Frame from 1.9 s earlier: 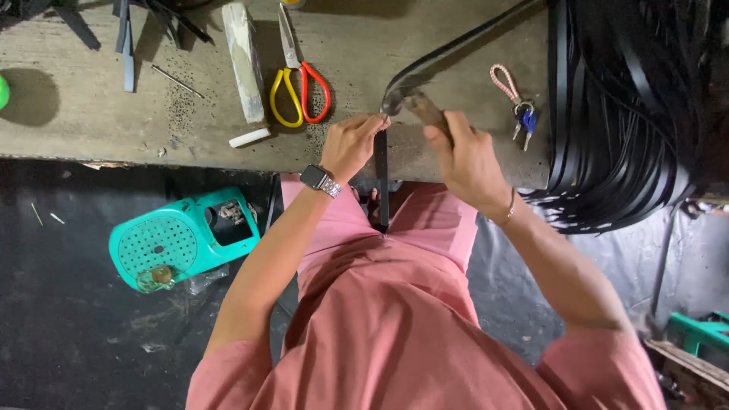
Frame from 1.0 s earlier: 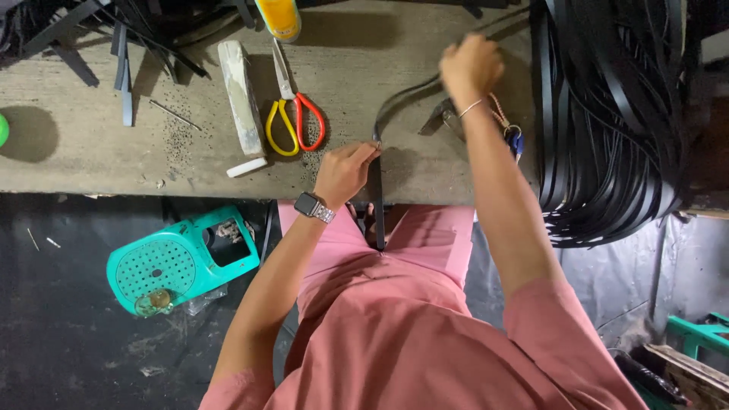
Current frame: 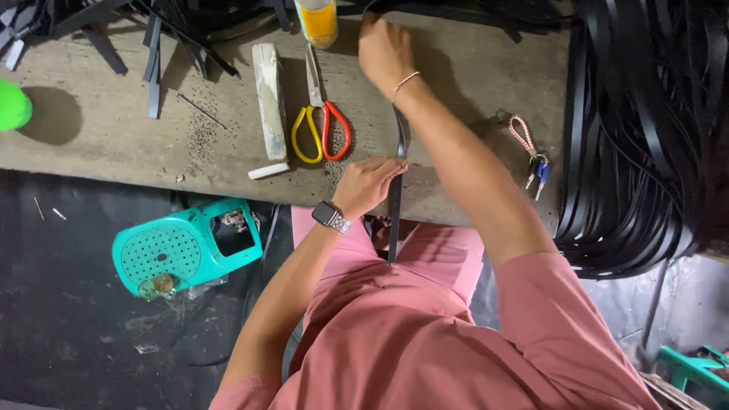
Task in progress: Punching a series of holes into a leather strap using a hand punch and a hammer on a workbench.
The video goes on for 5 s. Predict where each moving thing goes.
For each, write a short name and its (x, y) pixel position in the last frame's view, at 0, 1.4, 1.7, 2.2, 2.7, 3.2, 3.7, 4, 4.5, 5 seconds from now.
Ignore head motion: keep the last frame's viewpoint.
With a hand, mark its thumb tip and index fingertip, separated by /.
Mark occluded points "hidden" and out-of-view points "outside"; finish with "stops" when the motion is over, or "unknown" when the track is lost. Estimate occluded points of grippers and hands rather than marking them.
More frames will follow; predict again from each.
wooden-handled hammer: (499, 117) (499, 117) (499, 117) (499, 117) (499, 117) (499, 117) (499, 117) (499, 117) (499, 117) (494, 163)
thin metal hole punch: (404, 165) (405, 167) (406, 166) (405, 169) (372, 145) (398, 153) (399, 150) (401, 151) (402, 152) (407, 158)
left hand: (400, 166)/(405, 167) (401, 171)/(404, 170) (402, 170)/(406, 171) (401, 172)/(405, 171) (369, 145)/(378, 149) (401, 154)/(407, 156) (402, 152)/(408, 156) (403, 153)/(409, 157) (398, 156)/(406, 160) (398, 161)/(404, 166)
right hand: (378, 35)/(371, 30) (389, 147)/(382, 104) (402, 149)/(413, 102) (393, 191)/(406, 150) (388, 207)/(403, 154) (388, 212)/(408, 152) (388, 210)/(408, 152) (388, 208)/(409, 154) (389, 210)/(410, 153) (489, 156)/(505, 146)

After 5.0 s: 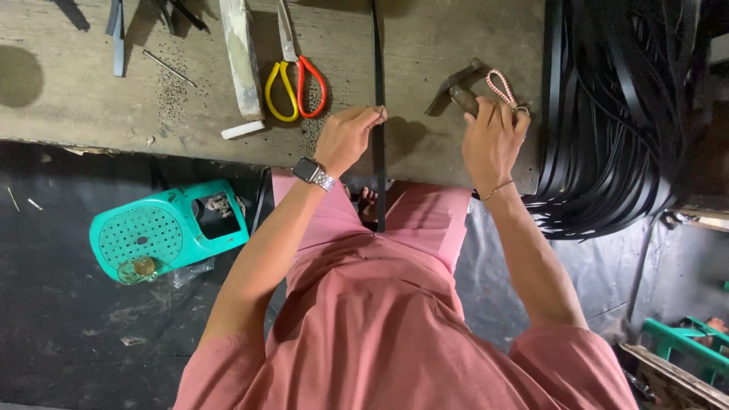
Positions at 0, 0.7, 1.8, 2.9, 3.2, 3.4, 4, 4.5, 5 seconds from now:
wooden-handled hammer: (466, 102) (474, 122) (479, 60) (479, 60) (479, 60) (471, 76) (436, 94) (464, 69) (462, 82)
thin metal hole punch: (383, 113) (385, 113) (357, 94) (370, 100) (374, 106) (379, 108) (381, 109) (381, 108) (375, 102)
left hand: (373, 117)/(380, 121) (378, 116)/(383, 122) (359, 96)/(363, 104) (373, 105)/(377, 109) (374, 114)/(379, 115) (372, 113)/(377, 119) (372, 114)/(378, 121) (371, 110)/(378, 118) (377, 107)/(375, 118)
right hand: (465, 110)/(481, 99) (450, 139)/(472, 117) (378, 142)/(385, 111) (375, 142)/(387, 113) (444, 96)/(451, 76) (466, 98)/(483, 86) (444, 125)/(451, 128) (462, 85)/(478, 77) (372, 131)/(384, 107)

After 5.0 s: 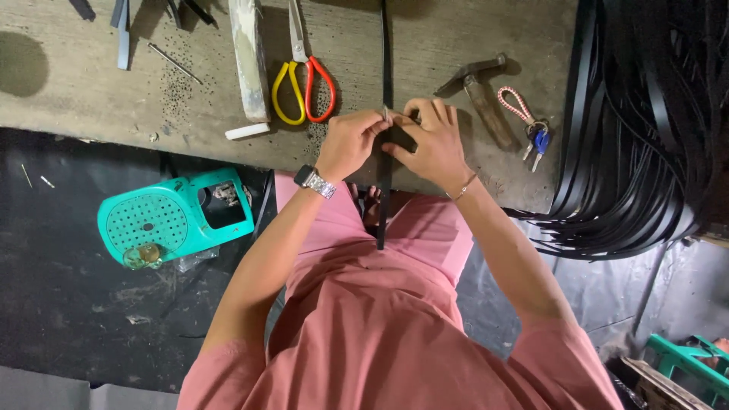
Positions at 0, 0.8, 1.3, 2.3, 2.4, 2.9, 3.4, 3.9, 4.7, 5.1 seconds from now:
wooden-handled hammer: (480, 98) (480, 98) (480, 98) (455, 116) (462, 125) (472, 88) stops
thin metal hole punch: (387, 115) (380, 107) (386, 114) (395, 117) (393, 117) (392, 112) (371, 100) (379, 107) (381, 111) (388, 117)
left hand: (389, 121)/(387, 131) (383, 112)/(387, 118) (386, 119)/(389, 126) (390, 122)/(393, 124) (390, 122)/(392, 123) (389, 120)/(389, 127) (370, 105)/(378, 112) (380, 111)/(385, 118) (385, 117)/(387, 125) (377, 124)/(384, 132)
right hand: (383, 143)/(396, 120) (385, 154)/(396, 122) (383, 156)/(396, 120) (454, 144)/(467, 146) (456, 159)/(470, 150) (472, 111)/(483, 87) (380, 146)/(389, 113) (379, 159)/(392, 119) (380, 160)/(393, 120) (476, 107)/(497, 97)

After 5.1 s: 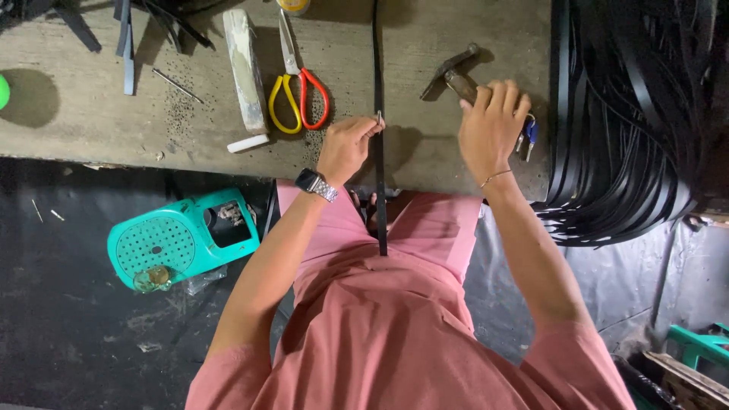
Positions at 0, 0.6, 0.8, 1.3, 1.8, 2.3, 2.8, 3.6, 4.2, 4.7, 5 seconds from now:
wooden-handled hammer: (461, 87) (417, 113) (410, 122) (457, 88) (462, 90) (462, 90) (462, 90) (462, 90) (409, 111) (442, 84) (462, 70)
thin metal hole punch: (379, 118) (383, 120) (381, 124) (380, 115) (354, 99) (363, 102) (365, 101) (375, 110) (380, 113) (378, 107) (378, 102)
black leather strap: (378, 91) (378, 91) (378, 91) (378, 91) (377, 86) (374, 74) stops
left hand: (369, 127)/(377, 133) (373, 126)/(380, 132) (373, 126)/(379, 132) (375, 125)/(380, 129) (354, 104)/(365, 110) (365, 105)/(372, 111) (367, 105)/(372, 111) (365, 120)/(377, 121) (371, 118)/(377, 124) stops
right hand: (462, 103)/(481, 92) (419, 135)/(441, 133) (408, 143)/(433, 138) (455, 105)/(467, 86) (378, 140)/(379, 111) (376, 142)/(382, 114) (377, 142)/(384, 117) (457, 109)/(475, 92) (407, 132)/(426, 133) (442, 102)/(461, 89) (426, 102)/(433, 83)

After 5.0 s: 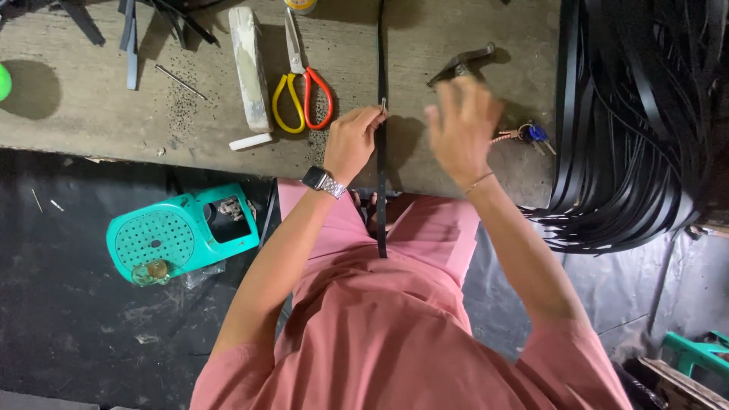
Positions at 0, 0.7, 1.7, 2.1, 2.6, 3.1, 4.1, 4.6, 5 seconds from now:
wooden-handled hammer: (465, 75) (465, 75) (469, 83) (444, 79) (412, 97) (463, 79) stops
thin metal hole punch: (384, 106) (369, 90) (384, 99) (384, 96) (386, 101) (384, 89) (352, 106) stops
black leather strap: (383, 88) (383, 88) (383, 88) (383, 88) (383, 88) (383, 88) (383, 99) (403, 88) (417, 69)
left hand: (376, 118)/(384, 122) (372, 92)/(377, 97) (371, 105)/(383, 109) (372, 105)/(381, 109) (374, 105)/(381, 113) (382, 103)/(382, 108) (370, 133)/(360, 148) (402, 149)/(401, 141) (407, 139)/(401, 109)
right hand: (432, 107)/(440, 88) (376, 138)/(386, 98) (469, 106)/(489, 92) (446, 108)/(459, 116) (411, 123)/(434, 124) (421, 108)/(431, 77) (403, 172)/(406, 170) (400, 196)/(398, 189) (407, 179)/(398, 169)

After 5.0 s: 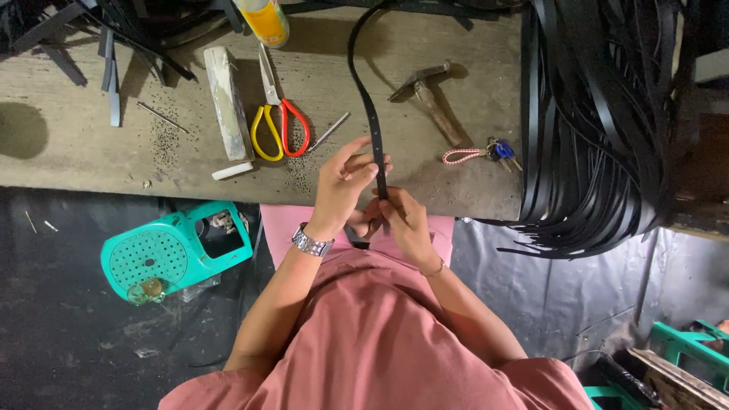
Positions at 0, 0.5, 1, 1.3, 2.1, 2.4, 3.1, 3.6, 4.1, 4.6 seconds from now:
black leather strap: (372, 118) (375, 113) (377, 115) (371, 113) (398, 119) (361, 70) hidden hidden hidden hidden
black leather strap: hidden hidden hidden hidden hidden hidden hidden hidden (536, 143) (504, 133)
left hand: (377, 168)/(371, 139) (368, 158)/(371, 133) (366, 152)/(375, 128) (363, 150)/(370, 124) (372, 127)/(361, 118) (322, 86)/(305, 79) outside (447, 124)/(450, 128) (471, 194)/(485, 196) (463, 230)/(459, 197)
right hand: (381, 202)/(372, 193) (379, 204)/(370, 197) (383, 219)/(367, 203) (382, 224)/(367, 201) (483, 146)/(483, 145) (561, 87)/(550, 107) unknown

